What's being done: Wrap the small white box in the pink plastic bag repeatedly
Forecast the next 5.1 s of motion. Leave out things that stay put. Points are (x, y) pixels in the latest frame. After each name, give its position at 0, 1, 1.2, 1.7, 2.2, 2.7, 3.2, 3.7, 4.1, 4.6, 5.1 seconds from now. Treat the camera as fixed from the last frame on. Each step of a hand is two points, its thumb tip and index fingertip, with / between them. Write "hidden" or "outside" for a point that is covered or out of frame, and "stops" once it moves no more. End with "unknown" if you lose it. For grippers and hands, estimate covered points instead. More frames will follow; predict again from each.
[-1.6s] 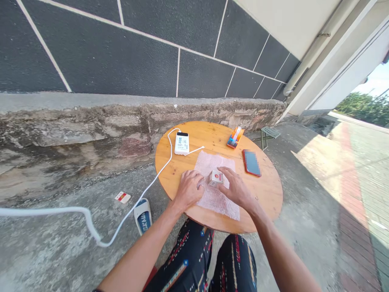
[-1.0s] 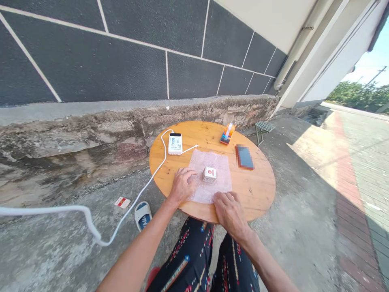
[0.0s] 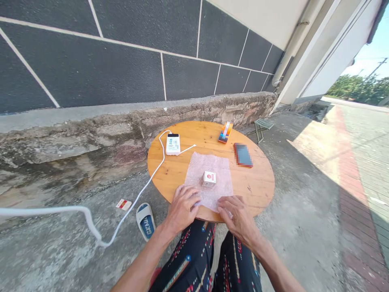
small white box with red logo: (209, 178) (209, 178) (209, 178) (209, 178) (209, 178) (209, 178) (210, 177) (211, 176) (212, 177) (212, 186) (208, 186)
pink plastic bubble bag: (209, 182) (209, 172) (209, 170) (210, 171) (212, 171) (210, 183) (210, 184) (212, 171) (212, 171) (213, 178) (210, 176)
left hand: (197, 203)/(202, 203) (200, 185)/(202, 186) (202, 179)/(204, 179) (206, 173)/(205, 175) (206, 176)/(206, 177) (200, 200)/(203, 201) (200, 199)/(201, 201) (206, 176)/(207, 177) (207, 174)/(208, 175) (205, 183)/(206, 181) (199, 182)/(200, 179)
right hand: (221, 205)/(218, 208) (222, 194)/(221, 178) (225, 183)/(223, 176) (224, 176)/(222, 172) (236, 169)/(232, 166) (215, 183)/(208, 170) (215, 182)/(211, 168) (228, 181)/(226, 172) (229, 180)/(228, 172) (235, 185)/(235, 175) (217, 189)/(209, 187)

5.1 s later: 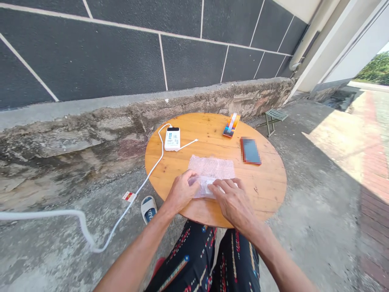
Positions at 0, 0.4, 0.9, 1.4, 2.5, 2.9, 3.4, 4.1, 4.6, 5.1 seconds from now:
small white box with red logo: (208, 187) (206, 186) (208, 188) (211, 188) (210, 188) (214, 189) (213, 189) (217, 191) stops
pink plastic bubble bag: (210, 176) (207, 177) (210, 177) (214, 177) (214, 176) (218, 175) (218, 175) (223, 181) stops
left hand: (198, 183)/(200, 179) (183, 194)/(180, 188) (197, 188)/(192, 185) (203, 186)/(202, 187) (207, 196)/(211, 190) (210, 192)/(216, 192) (211, 192)/(215, 195) (210, 192)/(211, 199) stops
right hand: (218, 192)/(210, 189) (218, 191)/(210, 190) (217, 191)/(211, 190) (216, 191)/(212, 191) (216, 189)/(211, 179) (217, 190)/(212, 177) (218, 190)/(212, 177) (241, 192)/(245, 190) (230, 188)/(236, 184) (228, 191)/(239, 179)

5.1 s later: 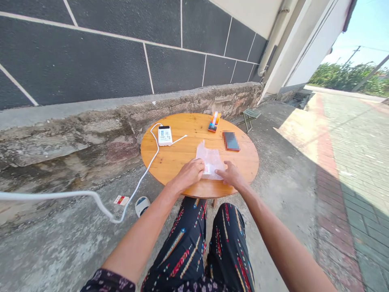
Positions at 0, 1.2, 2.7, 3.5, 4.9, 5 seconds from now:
pink plastic bubble bag: (210, 162) (207, 160) (204, 159) stops
left hand: (201, 170)/(203, 176) (202, 170)/(203, 174) (201, 170)/(205, 173) (202, 170)/(201, 175) (203, 158)/(200, 165) (204, 160)/(200, 165)
right hand: (215, 171)/(223, 162) (213, 168)/(214, 154) (207, 171)/(208, 157) stops

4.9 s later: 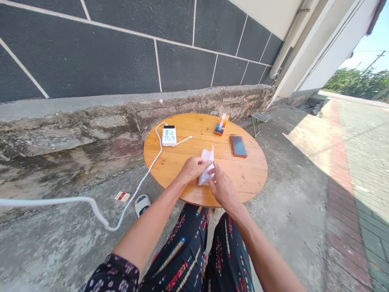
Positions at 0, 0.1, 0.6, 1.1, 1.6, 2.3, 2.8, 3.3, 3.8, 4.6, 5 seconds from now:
left hand: (208, 164)/(204, 171) (208, 166)/(204, 171) (205, 168)/(205, 171) (203, 169)/(204, 165) (206, 178)/(212, 178) (204, 189)/(212, 175) (202, 183)/(212, 176) (202, 176)/(213, 171) (203, 178)/(213, 173) (203, 179)/(212, 175) (205, 176)/(212, 172)
right hand: (212, 181)/(211, 163) (212, 181)/(212, 163) (211, 178)/(210, 162) (210, 180)/(208, 161) (209, 178)/(206, 161) (209, 178)/(203, 160) (209, 178)/(204, 160) (209, 173)/(204, 157) (209, 174)/(204, 160) (211, 176)/(209, 158) (211, 180)/(209, 160)

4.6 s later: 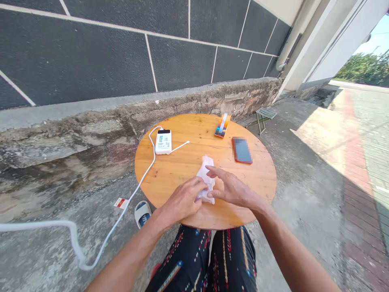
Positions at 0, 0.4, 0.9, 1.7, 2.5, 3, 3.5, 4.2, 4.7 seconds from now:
small white box with red logo: (206, 192) (207, 190) (207, 182) (205, 181) (207, 181) (206, 179) (207, 180) stops
pink plastic bubble bag: (206, 180) (207, 177) (207, 174) (205, 174) (206, 175) (206, 175) (205, 170) (206, 174) (205, 175)
left hand: (198, 197)/(209, 192) (201, 194)/(209, 188) (201, 183)/(208, 181) (201, 167)/(201, 172) (202, 168)/(199, 172) (200, 170)/(197, 172) (194, 164)/(196, 165) (198, 189)/(209, 179) (198, 190)/(208, 180)
right hand: (208, 194)/(206, 170) (209, 198)/(207, 172) (207, 190)/(205, 176) (207, 188)/(208, 179) stops

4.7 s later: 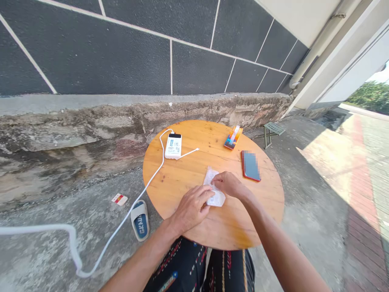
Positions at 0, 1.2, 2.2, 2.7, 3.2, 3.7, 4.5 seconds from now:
small white box with red logo: (215, 197) (215, 190) (216, 200) (214, 197) (215, 190) (214, 200) (210, 209)
pink plastic bubble bag: (214, 189) (215, 186) (215, 191) (214, 190) (215, 187) (212, 197) (210, 206)
left hand: (205, 204)/(217, 195) (210, 194)/(215, 186) (206, 206)/(217, 198) (206, 205)/(215, 197) (212, 193)/(215, 186) (208, 199)/(212, 187) (206, 214)/(211, 206)
right hand: (217, 184)/(213, 189) (224, 182)/(217, 181) (222, 185)/(218, 189) (211, 181)/(218, 193) (219, 186)/(216, 182) (214, 209)/(212, 200) (213, 194)/(209, 194)

